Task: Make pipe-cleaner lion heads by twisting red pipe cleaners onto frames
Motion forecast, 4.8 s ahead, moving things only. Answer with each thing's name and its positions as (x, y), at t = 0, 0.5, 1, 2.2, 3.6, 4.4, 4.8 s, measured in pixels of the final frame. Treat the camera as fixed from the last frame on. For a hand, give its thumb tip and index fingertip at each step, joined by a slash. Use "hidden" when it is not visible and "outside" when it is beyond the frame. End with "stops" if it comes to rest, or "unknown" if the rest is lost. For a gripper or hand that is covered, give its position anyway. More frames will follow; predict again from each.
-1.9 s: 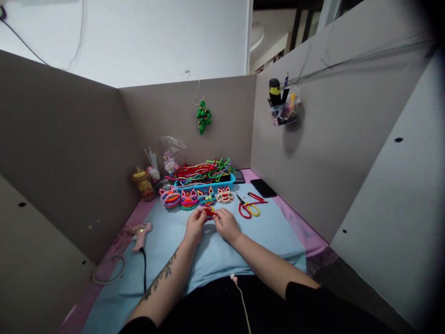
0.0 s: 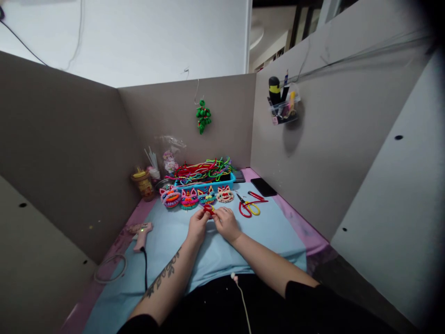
thin white rod wrapped with red pipe cleaner: (209, 212) (209, 211) (208, 213) (203, 212) (186, 201) (196, 216) (197, 217)
left hand: (210, 212)/(212, 210) (209, 211)/(211, 209) (203, 208)/(205, 205) (193, 206)/(193, 207) (174, 197)/(176, 195) (185, 197)/(185, 199) (186, 197)/(187, 197)
right hand: (214, 215)/(212, 216) (213, 214)/(213, 216) (214, 215)/(211, 215) (217, 212)/(214, 211) (223, 192)/(223, 195) (206, 170)/(206, 170) (204, 157)/(209, 157)

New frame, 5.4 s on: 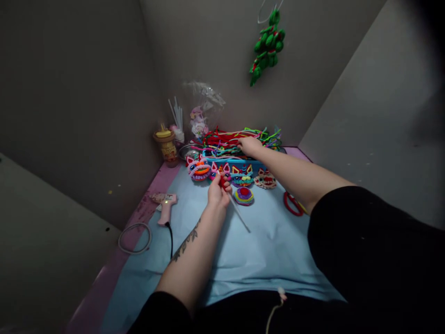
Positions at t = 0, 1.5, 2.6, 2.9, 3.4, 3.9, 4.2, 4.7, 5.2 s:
thin white rod wrapped with red pipe cleaner: (232, 200) (234, 207) (227, 198) (218, 201) (246, 191) (230, 179) (246, 204) (239, 209) (242, 199)
long red pipe cleaner: hidden (211, 135) (216, 160) (202, 159) (254, 165) (303, 145) (268, 189) (263, 198) (265, 187)
left hand: (222, 173)/(224, 175) (223, 175)/(226, 177) (214, 163)/(219, 168) (207, 164)/(212, 167) (256, 186)/(260, 193) (229, 169)/(235, 168) (256, 187)/(254, 191) (258, 191)/(251, 195) (254, 189)/(254, 182)
right hand: (238, 146)/(239, 145) (204, 111)/(205, 116) (220, 151)/(218, 150) (225, 146)/(223, 142) (246, 146)/(233, 159) (320, 160)/(301, 165) (271, 194)/(262, 187) (265, 200)/(258, 193) (267, 189)/(262, 186)

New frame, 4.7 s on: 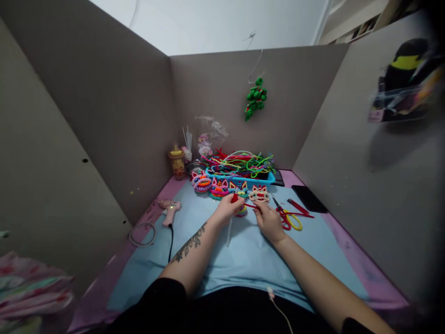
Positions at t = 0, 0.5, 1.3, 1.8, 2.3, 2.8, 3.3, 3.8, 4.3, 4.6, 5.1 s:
thin white rod wrapped with red pipe cleaner: (232, 213) (235, 207) (241, 202) (244, 201) (246, 202) (233, 191) (227, 185) (230, 188) (231, 194) (232, 196) (237, 198)
long red pipe cleaner: (253, 207) (254, 198) (258, 202) (260, 202) (260, 203) (244, 216) (240, 201) (281, 194) (276, 195) (276, 194) (280, 196)
left hand: (247, 199)/(243, 203) (245, 198)/(246, 194) (252, 202)/(249, 197) (252, 202)/(250, 198) (250, 202)/(251, 200) (237, 189)/(233, 188) (231, 186)/(228, 183) (235, 193)/(236, 185) (235, 194)/(236, 188) (237, 195)/(239, 191) (243, 198)/(243, 192)
right hand: (255, 210)/(250, 204) (256, 199)/(252, 197) (257, 203)/(252, 201) (258, 203)/(254, 200) (257, 202)/(255, 203) (242, 213)/(244, 201) (240, 211)/(238, 204) (304, 190)/(302, 189) (287, 197)/(285, 192) (283, 218)/(283, 218) (283, 202)/(279, 201)

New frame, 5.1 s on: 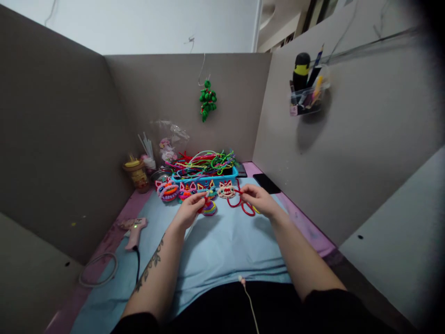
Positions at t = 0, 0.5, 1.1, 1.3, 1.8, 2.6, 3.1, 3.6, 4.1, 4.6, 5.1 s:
thin white rod wrapped with red pipe cleaner: (202, 201) (195, 197) (203, 198) (203, 198) (212, 204) (212, 204) (212, 200) (213, 200) stops
long red pipe cleaner: (238, 191) (225, 206) (227, 207) (228, 205) (239, 196) (239, 196) (239, 194) stops
left hand: (207, 200)/(208, 194) (192, 192)/(192, 187) (204, 195)/(205, 190) (204, 198)/(204, 193) (215, 206)/(215, 202) (215, 206)/(218, 204) (212, 202)/(213, 202) (215, 203)/(214, 202) stops
right hand: (241, 196)/(239, 196) (206, 210)/(207, 210) (210, 209)/(210, 207) (215, 205)/(214, 202) (219, 204)/(220, 205) (221, 204)/(221, 207) (222, 203)/(220, 201) (219, 204)/(217, 202) stops

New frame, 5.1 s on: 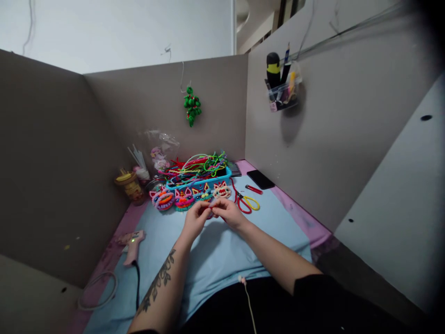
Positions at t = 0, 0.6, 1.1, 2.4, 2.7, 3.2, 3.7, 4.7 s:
left hand: (211, 209)/(211, 207) (212, 213)/(209, 207) (211, 214)/(207, 209) (211, 212)/(201, 206) (211, 212)/(201, 206) (211, 211)/(200, 205) (210, 214)/(203, 208) (210, 209)/(209, 204)

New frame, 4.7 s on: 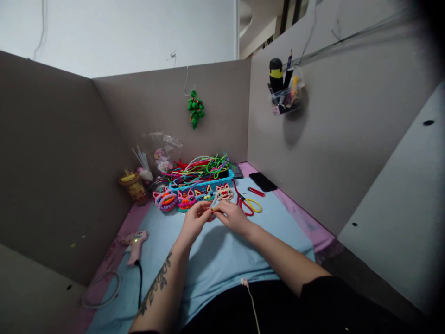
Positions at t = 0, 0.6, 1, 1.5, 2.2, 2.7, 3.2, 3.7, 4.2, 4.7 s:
left hand: (213, 210)/(211, 205) (215, 210)/(211, 207) (215, 211)/(209, 204) (213, 211)/(205, 204) (216, 216)/(210, 206) (214, 211)/(216, 213) (217, 215)/(211, 209) (214, 210)/(215, 216) (216, 211)/(218, 220) (216, 209)/(217, 219)
right hand: (216, 213)/(214, 215) (216, 214)/(218, 219) (218, 213)/(218, 218) (215, 212)/(218, 214) (217, 212)/(220, 213) (216, 212)/(219, 212) (217, 208)/(222, 210) (218, 208)/(221, 208) (220, 209)/(220, 207) (217, 212)/(218, 211)

